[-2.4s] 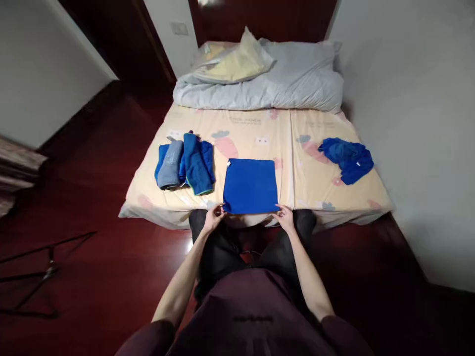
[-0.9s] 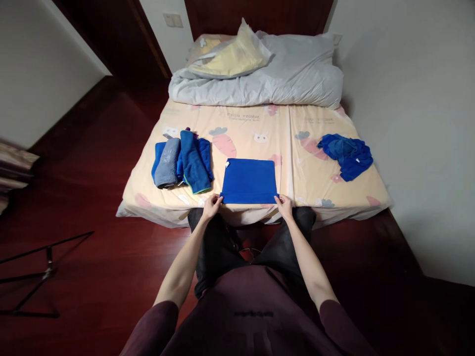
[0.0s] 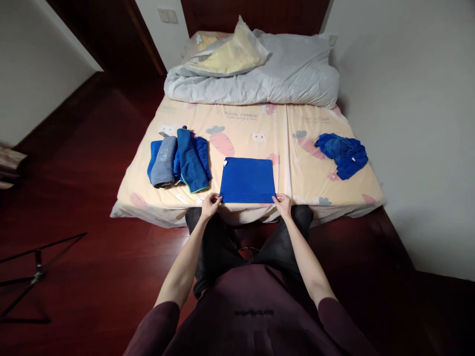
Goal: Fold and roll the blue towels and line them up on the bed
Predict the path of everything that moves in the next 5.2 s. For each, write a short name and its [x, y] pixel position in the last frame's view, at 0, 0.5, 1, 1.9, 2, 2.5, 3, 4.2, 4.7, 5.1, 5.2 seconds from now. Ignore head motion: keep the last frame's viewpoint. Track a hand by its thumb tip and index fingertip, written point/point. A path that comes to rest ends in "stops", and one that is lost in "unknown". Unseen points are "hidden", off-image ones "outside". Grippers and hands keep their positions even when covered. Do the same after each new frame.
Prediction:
right hand: [273, 196]/[275, 197] [273, 197]/[278, 193] [274, 198]/[269, 195] [277, 199]/[272, 194] [277, 199]/[272, 193] [274, 195]/[274, 197] [274, 193]/[276, 201] [274, 191]/[275, 198] [273, 192]/[275, 194] [273, 193]/[269, 190] [273, 194]/[269, 189]

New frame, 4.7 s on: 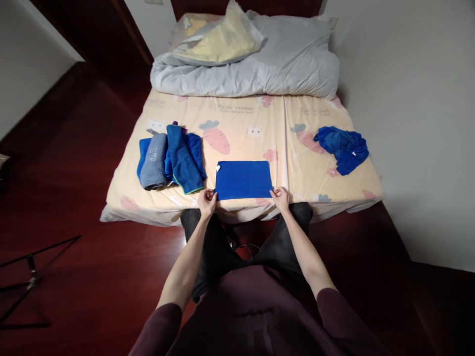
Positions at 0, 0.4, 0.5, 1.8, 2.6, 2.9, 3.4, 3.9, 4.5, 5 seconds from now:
left hand: [215, 193]/[212, 191] [216, 193]/[220, 190] [216, 193]/[220, 190] [216, 193]/[215, 191] [215, 191]/[215, 191] [215, 191]/[216, 192] [214, 191]/[215, 191] [215, 192]/[215, 192] [216, 194]/[218, 191] [224, 199]/[221, 190]

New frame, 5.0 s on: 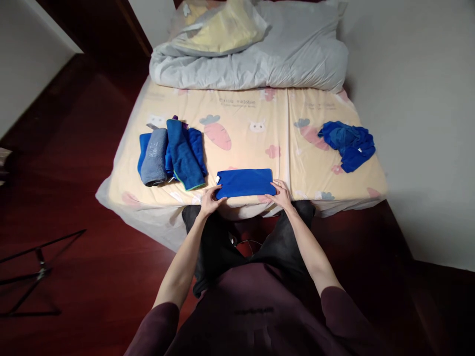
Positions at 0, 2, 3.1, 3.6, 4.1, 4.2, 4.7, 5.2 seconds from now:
folded blue towel with white tag: [246, 183] [244, 188] [243, 186] [240, 175] [211, 157] [207, 155] stops
left hand: [226, 196]/[222, 187] [217, 184]/[216, 188] [232, 184]/[230, 186] [231, 168]/[227, 164] [212, 154]/[207, 150] [208, 153]/[203, 149] [208, 160]/[202, 151] [206, 162]/[200, 150]

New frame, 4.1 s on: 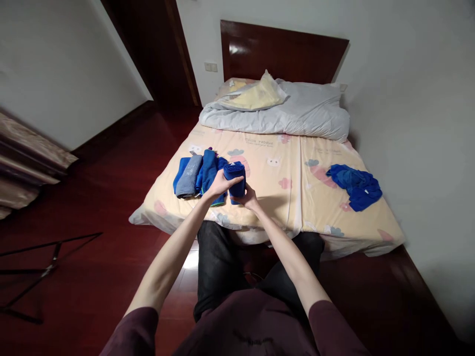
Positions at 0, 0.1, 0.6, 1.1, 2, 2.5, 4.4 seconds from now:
folded blue towel with white tag: [235, 181] [233, 179] [231, 183] [231, 181] [230, 180] [227, 175] [224, 179]
left hand: [243, 178]/[238, 175] [239, 177]/[235, 174] [237, 182]/[232, 175] [234, 184]/[230, 174] [231, 185]/[227, 171] [234, 190]/[216, 163] unknown
right hand: [233, 197]/[238, 188] [228, 194]/[233, 184] [224, 192]/[230, 182] [226, 191]/[234, 181] [227, 191]/[235, 179] [229, 194]/[244, 176] [354, 212]/[353, 207]

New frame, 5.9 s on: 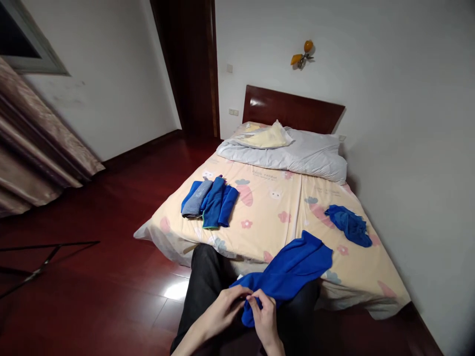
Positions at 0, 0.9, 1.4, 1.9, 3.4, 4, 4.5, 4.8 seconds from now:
long blue towel: [286, 272] [283, 265] [291, 265] [290, 262] [207, 291] [228, 270] [247, 267] [258, 265]
left hand: [246, 300]/[252, 298] [239, 280]/[246, 278] [257, 285]/[269, 279] [245, 272]/[250, 274] unknown
right hand: [248, 297]/[247, 303] [273, 287]/[269, 284] [264, 284]/[264, 283] [259, 272]/[255, 268] [205, 294]/[206, 284] [287, 302]/[282, 293] [306, 298]/[302, 297] [297, 310]/[301, 302]

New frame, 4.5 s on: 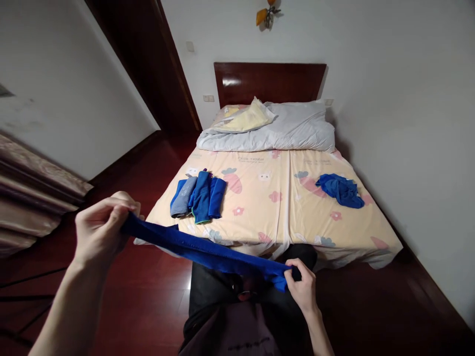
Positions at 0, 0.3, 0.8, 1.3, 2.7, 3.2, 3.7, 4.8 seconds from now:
long blue towel: [208, 254] [214, 250] [221, 248] [204, 257] [282, 197] [277, 188] [275, 213] [273, 215]
left hand: [129, 206]/[128, 211] [150, 190]/[144, 198] [139, 198]/[136, 202] [81, 240]/[86, 242] [207, 163]/[204, 168] [211, 195]/[212, 196] [221, 230]/[221, 233] [249, 221]/[252, 211]
right hand: [290, 267]/[287, 267] [282, 279]/[286, 271] [320, 273]/[316, 270] [333, 249]/[331, 245] [374, 181]/[372, 180] [355, 200]/[352, 196] [336, 234]/[334, 235] [255, 220]/[251, 212]

